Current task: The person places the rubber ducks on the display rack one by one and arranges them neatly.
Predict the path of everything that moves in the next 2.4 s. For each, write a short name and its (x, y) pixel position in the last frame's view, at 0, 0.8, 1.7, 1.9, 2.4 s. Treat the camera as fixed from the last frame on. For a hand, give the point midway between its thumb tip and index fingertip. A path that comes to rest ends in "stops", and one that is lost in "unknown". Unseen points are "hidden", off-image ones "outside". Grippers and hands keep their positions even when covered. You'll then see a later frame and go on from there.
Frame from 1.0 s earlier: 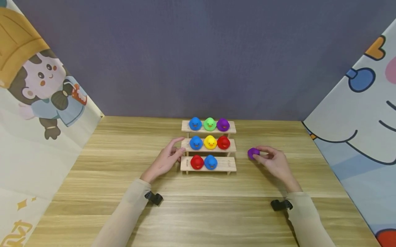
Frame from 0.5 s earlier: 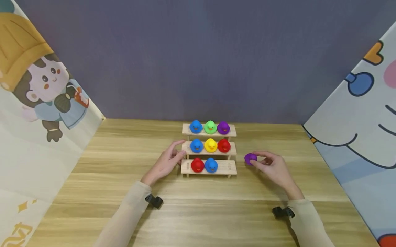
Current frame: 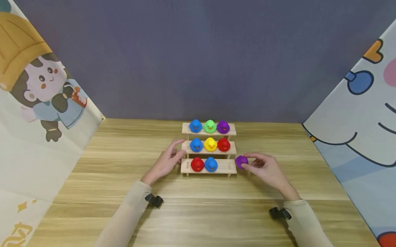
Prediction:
purple rubber duck: (241, 162) (230, 164) (224, 164) stops
right hand: (245, 162) (233, 165) (226, 166) stops

